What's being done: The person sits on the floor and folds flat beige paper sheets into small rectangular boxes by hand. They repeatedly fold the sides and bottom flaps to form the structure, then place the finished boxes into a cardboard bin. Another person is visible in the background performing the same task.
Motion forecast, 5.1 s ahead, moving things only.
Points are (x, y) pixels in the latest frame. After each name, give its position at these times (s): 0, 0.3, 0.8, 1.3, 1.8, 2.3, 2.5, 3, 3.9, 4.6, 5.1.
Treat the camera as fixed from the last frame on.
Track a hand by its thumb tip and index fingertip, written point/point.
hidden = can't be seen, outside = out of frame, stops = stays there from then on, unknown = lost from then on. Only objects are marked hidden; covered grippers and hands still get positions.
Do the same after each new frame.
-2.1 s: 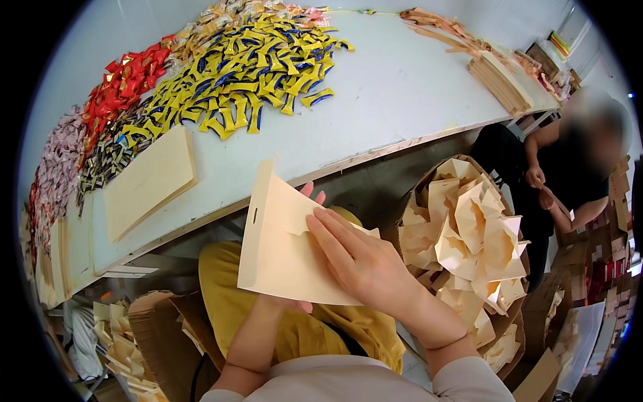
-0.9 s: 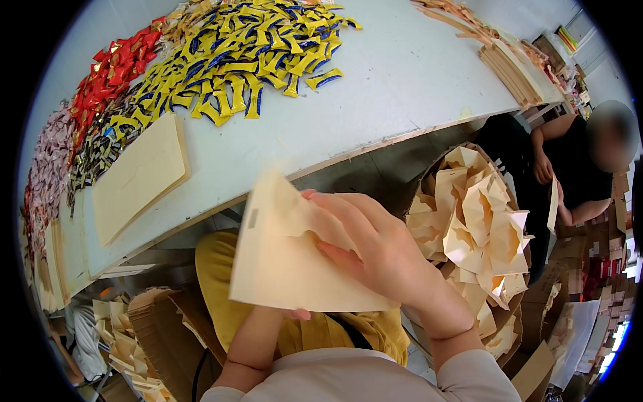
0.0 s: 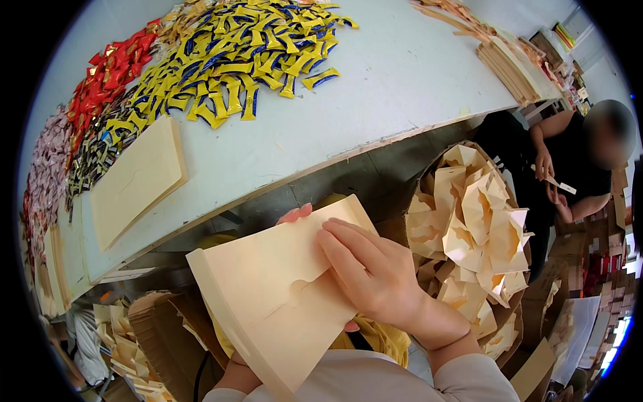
beige die-cut paper box blank: (298, 284) (304, 280) (306, 211) (304, 210) (309, 190) (318, 178) (315, 176) (324, 189) (325, 188) (317, 204) (313, 226)
left hand: (296, 302)/(313, 216) (295, 291)/(311, 213) (280, 258)/(291, 207) (284, 222)/(288, 201) (303, 222)/(246, 190) (312, 215)/(268, 178) (310, 214)/(270, 183) (315, 223)/(277, 197) (321, 211)/(280, 155) (302, 221)/(283, 171) (302, 227)/(309, 182)
right hand: (336, 260)/(327, 232) (340, 252)/(328, 229) (339, 230)/(334, 175) (345, 230)/(338, 175) (341, 213)/(349, 150) (329, 209)/(372, 142) (324, 211)/(371, 143) (321, 220)/(370, 142) (329, 212)/(378, 158) (334, 235)/(368, 167) (344, 209)/(329, 182)

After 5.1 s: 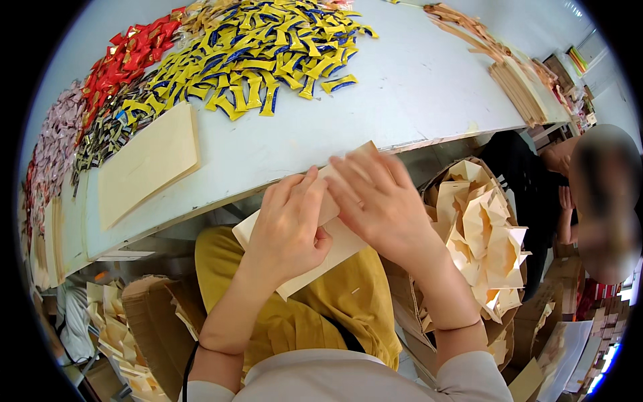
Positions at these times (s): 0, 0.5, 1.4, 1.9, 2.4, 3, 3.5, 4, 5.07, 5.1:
beige die-cut paper box blank: (321, 223) (310, 216) (302, 241) (305, 242) (310, 246) (296, 265) (315, 276) (315, 252) (300, 227) (300, 227)
left hand: (310, 224)/(322, 180) (221, 252)/(191, 182) unknown
right hand: (352, 209)/(341, 183) (354, 212)/(344, 178) (323, 232)/(297, 202) (319, 230)/(299, 204) (326, 227)/(310, 201) (342, 244)/(350, 211) (338, 252)/(337, 221) (346, 233)/(342, 214) (326, 239)/(328, 226) (327, 239)/(328, 226)

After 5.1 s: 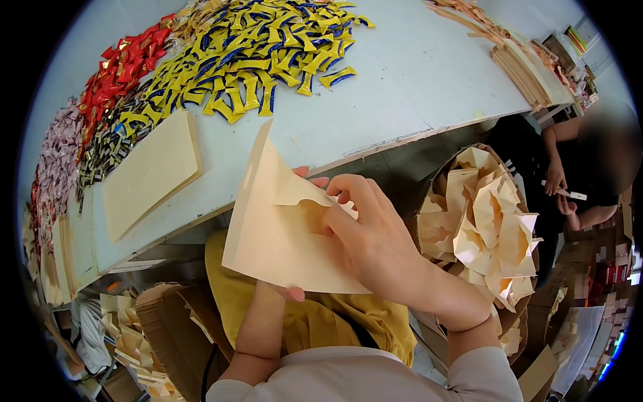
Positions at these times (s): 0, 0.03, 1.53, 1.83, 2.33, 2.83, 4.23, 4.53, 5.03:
beige die-cut paper box blank: (306, 229) (306, 229) (315, 231) (316, 231) (304, 234) (301, 234) (321, 259) (323, 258) (333, 260)
left hand: (304, 308)/(284, 166) (301, 306)/(284, 166) (243, 211)/(302, 172) (236, 217)/(302, 180) (251, 221)/(319, 179) (262, 222)/(337, 185) (251, 234)/(344, 203) (242, 235)/(339, 204) (251, 238)/(351, 213)
right hand: (334, 239)/(335, 226) (335, 239)/(335, 226) (333, 256)/(322, 251) (323, 246)/(331, 242) (305, 251)/(320, 248) (306, 254)/(317, 252) (372, 310)/(310, 276) (360, 315)/(320, 272) (367, 301)/(326, 260)

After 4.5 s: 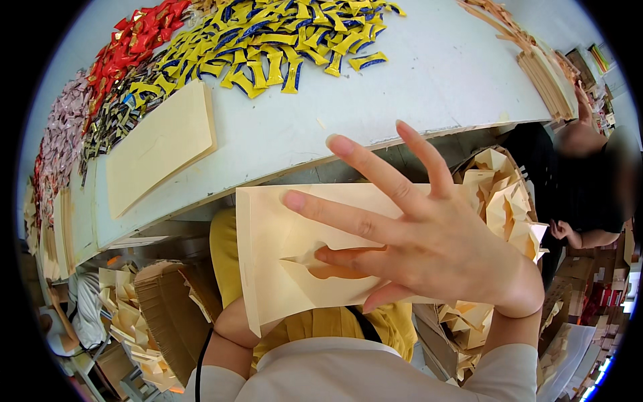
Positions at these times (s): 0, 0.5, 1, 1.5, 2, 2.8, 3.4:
beige die-cut paper box blank: (344, 251) (353, 253) (342, 218) (337, 227) (329, 229) (301, 226) (341, 237)
left hand: (257, 220)/(363, 194) (266, 223)/(375, 204) (251, 224)/(333, 165) (264, 218)/(340, 157) (269, 229)/(338, 167) (266, 236)/(320, 171) (294, 274)/(251, 178)
right hand: (378, 314)/(340, 266) (383, 299)/(346, 252) (403, 215)/(472, 134) (362, 200)/(399, 129) (354, 206)/(365, 173) (323, 304)/(352, 252) (367, 283)/(400, 201)

